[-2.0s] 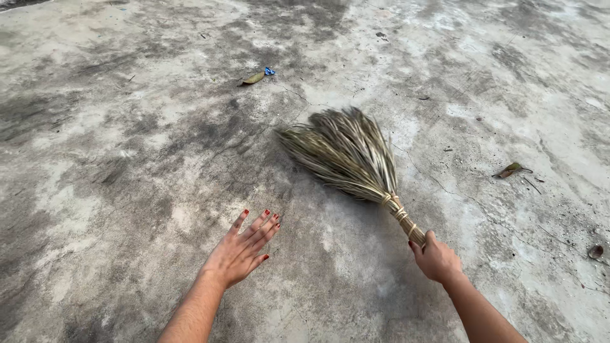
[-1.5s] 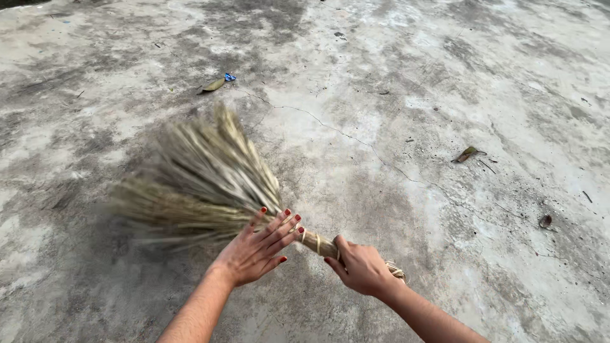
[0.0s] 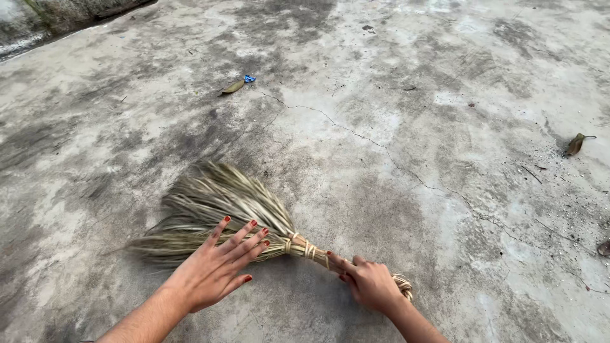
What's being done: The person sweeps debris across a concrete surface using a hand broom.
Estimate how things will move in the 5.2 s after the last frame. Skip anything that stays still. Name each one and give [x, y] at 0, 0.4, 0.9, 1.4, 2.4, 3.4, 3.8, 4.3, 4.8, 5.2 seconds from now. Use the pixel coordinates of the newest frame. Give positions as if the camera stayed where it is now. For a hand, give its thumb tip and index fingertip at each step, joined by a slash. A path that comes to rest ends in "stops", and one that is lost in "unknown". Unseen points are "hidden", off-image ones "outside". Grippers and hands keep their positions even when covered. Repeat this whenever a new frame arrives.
straw hand broom: [262, 232] [387, 156] [258, 256] [388, 140] [185, 195] [126, 244] [213, 230] [356, 120] [143, 246] [270, 154]
left hand: [252, 279]/[266, 239] [248, 247]/[256, 210] [309, 221]/[334, 195] [276, 200]/[271, 166] [166, 239]/[159, 206] [211, 201]/[202, 172] [220, 211]/[216, 182] [219, 226]/[213, 196] [225, 223]/[222, 191] [192, 241]/[185, 210]
right hand: [345, 276]/[332, 253] [416, 225]/[426, 200] [350, 290]/[328, 271] [424, 214]/[425, 180] [270, 208]/[255, 196] [243, 255]/[223, 238] [304, 242]/[288, 223] [377, 177]/[382, 151] [242, 256]/[226, 243] [333, 197]/[325, 177]

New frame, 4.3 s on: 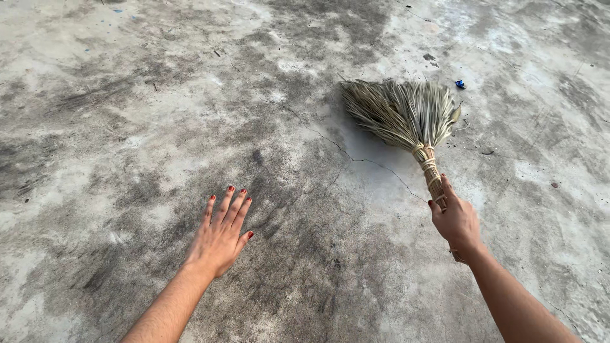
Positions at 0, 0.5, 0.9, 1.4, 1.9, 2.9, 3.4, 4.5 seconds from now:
straw hand broom: [417, 138] [167, 246] [312, 159] [278, 100] [125, 233] [186, 186] [278, 108] [179, 125]
left hand: [251, 235]/[248, 200] [258, 233]/[260, 197] [220, 248]/[216, 212] [169, 227]/[147, 185] [188, 226]/[187, 183] [211, 161]/[199, 125] [195, 174]/[175, 143] [97, 213]/[74, 183]
right hand: [431, 207]/[440, 179] [273, 273]/[256, 255] [376, 219]/[369, 196] [291, 194]/[304, 154] [242, 246]/[225, 222] [294, 205]/[274, 183] [326, 179]/[325, 141] [255, 173]/[246, 153]

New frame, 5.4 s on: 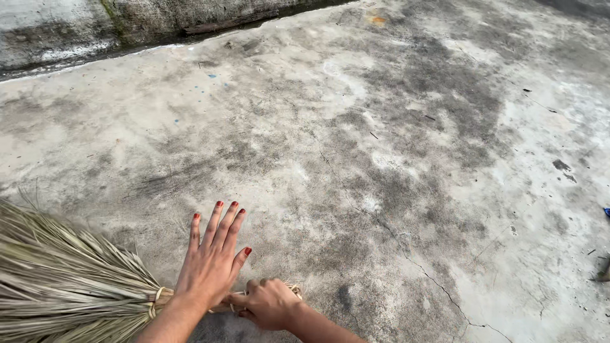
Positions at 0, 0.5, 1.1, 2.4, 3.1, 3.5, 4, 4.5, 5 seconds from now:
straw hand broom: [119, 297] [342, 163] [52, 289] [105, 284] [342, 135] [189, 150] [24, 266] [215, 107] [268, 71]
left hand: [248, 252]/[242, 209] [200, 266]/[188, 232] [142, 285]/[132, 242] [205, 194]/[195, 154] [210, 189]/[197, 157] [187, 146]/[157, 110] [132, 196]/[102, 163] [108, 185]/[81, 156] [118, 184]/[93, 156]
right hand: [241, 311]/[228, 295] [378, 232]/[384, 209] [204, 307]/[187, 289] [237, 292]/[218, 278] [356, 188]/[367, 167] [270, 215]/[260, 182] [172, 243]/[149, 237] [270, 168]/[268, 146] [278, 154]/[285, 123]

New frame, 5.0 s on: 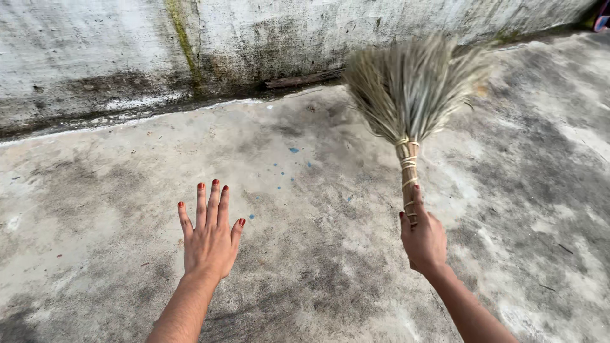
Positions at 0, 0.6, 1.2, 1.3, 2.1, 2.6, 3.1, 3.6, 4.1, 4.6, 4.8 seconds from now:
straw hand broom: [408, 129] [225, 188] [413, 129] [354, 137] [419, 191] [379, 151] [284, 190] [325, 156] [279, 149] [149, 273] [217, 188]
left hand: [241, 222]/[224, 189] [246, 225]/[232, 194] [247, 224]/[234, 191] [249, 222]/[237, 186] [245, 213]/[231, 181] [307, 208]/[297, 201] [313, 214]/[311, 217] [206, 199]/[204, 198] [209, 185]/[197, 171] [241, 218]/[234, 186] [212, 221]/[196, 186]
right hand: [400, 217]/[414, 186] [311, 235]/[300, 217] [408, 209]/[423, 181] [370, 229]/[377, 198] [443, 267]/[452, 242] [382, 242]/[388, 243] [332, 269]/[340, 236] [325, 253]/[332, 250] [302, 247]/[311, 238] [257, 280]/[239, 268] [299, 226]/[293, 217]

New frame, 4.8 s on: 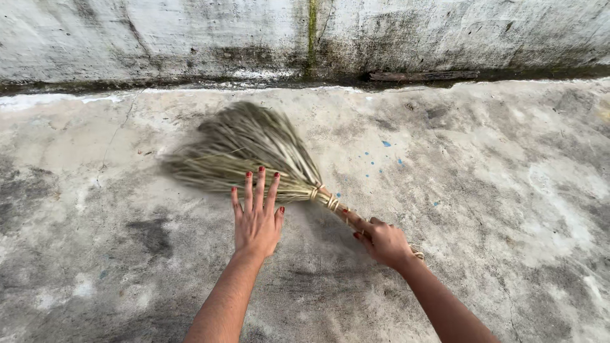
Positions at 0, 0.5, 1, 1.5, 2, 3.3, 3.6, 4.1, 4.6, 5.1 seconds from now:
straw hand broom: [289, 181] [495, 181] [302, 225] [474, 257] [407, 214] [410, 261] [372, 275] [557, 304] [374, 215] [462, 245]
left hand: [284, 210]/[277, 176] [290, 211]/[290, 178] [327, 210]/[342, 182] [287, 222]/[296, 192] [329, 258]/[348, 224] [511, 338]/[560, 320] [474, 329]/[510, 310] [468, 296]/[493, 268] [476, 275]/[500, 243] [456, 249]/[472, 217]
right hand: [358, 235]/[353, 225] [491, 239]/[512, 217] [371, 308]/[366, 278] outside/[513, 331] [430, 317]/[441, 290] outside/[480, 339] outside outside [407, 319]/[415, 284] [482, 341]/[498, 312]

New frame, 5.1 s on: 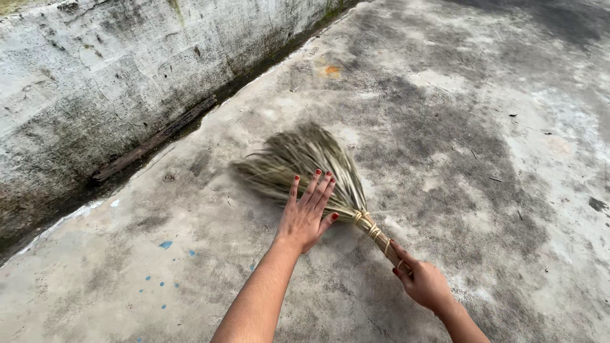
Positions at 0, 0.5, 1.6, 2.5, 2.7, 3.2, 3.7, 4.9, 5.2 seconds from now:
straw hand broom: [341, 202] [253, 186] [252, 154] [444, 163] [383, 164] [403, 237] [481, 180] [379, 242] [393, 264]
left hand: [335, 216]/[331, 181] [291, 196]/[273, 161] [245, 216]/[218, 193] [293, 248]/[277, 219] [322, 244]/[309, 212] [338, 252]/[328, 217] [369, 255]/[363, 219] [401, 253]/[404, 220] [406, 255]/[409, 220]
right hand: [393, 268]/[390, 238] [341, 240]/[326, 208] [304, 228]/[299, 201] [445, 227]/[456, 201] [413, 254]/[414, 225] [488, 334]/[480, 299] [497, 268]/[503, 243] [460, 330]/[468, 303] outside

